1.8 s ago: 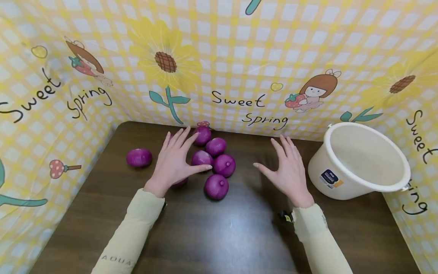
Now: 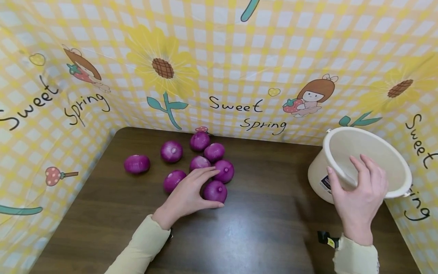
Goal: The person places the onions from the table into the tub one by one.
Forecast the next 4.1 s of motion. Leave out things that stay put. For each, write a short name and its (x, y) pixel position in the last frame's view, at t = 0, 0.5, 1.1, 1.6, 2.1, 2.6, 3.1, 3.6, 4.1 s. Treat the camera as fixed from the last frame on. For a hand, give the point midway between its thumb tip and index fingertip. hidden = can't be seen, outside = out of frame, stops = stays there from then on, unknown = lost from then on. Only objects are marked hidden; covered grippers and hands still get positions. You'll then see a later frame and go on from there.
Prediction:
white plastic tub: (359, 166) (359, 166) (355, 165) (343, 163) (325, 161) (307, 160) (295, 162) (288, 164) (280, 171)
purple onion: (216, 193) (216, 193) (215, 193) (215, 192) (215, 191) (212, 183) (204, 172) (206, 161) (211, 160)
left hand: (214, 187) (216, 191) (213, 194) (212, 191) (212, 191) (208, 183) (200, 173) (201, 163) (207, 161)
right hand: (332, 163) (351, 177) (353, 184) (343, 182) (326, 182) (310, 183) (300, 186) (294, 191) (290, 201)

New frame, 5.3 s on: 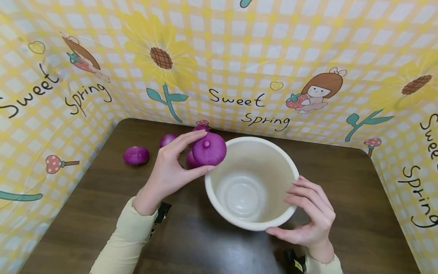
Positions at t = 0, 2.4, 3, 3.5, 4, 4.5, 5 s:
purple onion: (209, 149) (223, 164) (227, 159) (227, 153) (232, 153) (239, 161) (241, 164)
left hand: (203, 152) (216, 168) (221, 165) (222, 159) (226, 157) (235, 163) (235, 167)

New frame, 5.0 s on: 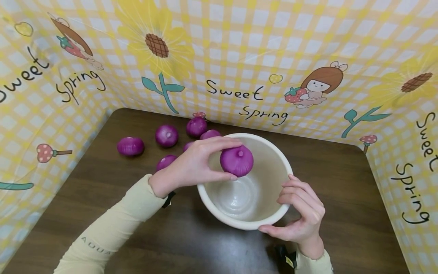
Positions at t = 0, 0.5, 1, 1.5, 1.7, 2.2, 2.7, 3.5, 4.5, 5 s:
purple onion: (237, 160) (221, 197) stops
left hand: (231, 161) (230, 159) (220, 147) (207, 137) (204, 134) (198, 135) (195, 135) (192, 140) (192, 145) (191, 148)

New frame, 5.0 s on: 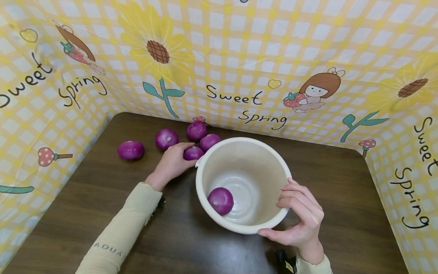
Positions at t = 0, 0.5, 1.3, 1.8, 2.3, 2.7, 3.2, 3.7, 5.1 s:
purple onion: (194, 155) (193, 154) (193, 153) (191, 152) (191, 149) (191, 147) (190, 145) (190, 140) (201, 137)
left hand: (191, 151) (191, 152) (190, 149) (188, 149) (189, 147) (187, 146) (186, 145) (187, 141) (195, 140)

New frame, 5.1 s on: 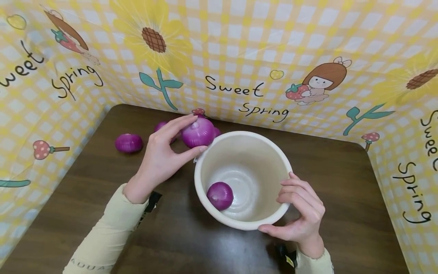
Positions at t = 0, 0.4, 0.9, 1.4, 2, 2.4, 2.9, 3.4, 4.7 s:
purple onion: (198, 132) (201, 133) (203, 131) (209, 132) (212, 135) (216, 138) (220, 141) (223, 146) hidden
left hand: (194, 135) (197, 136) (199, 134) (205, 136) (208, 138) (211, 142) (215, 144) (218, 150) unknown

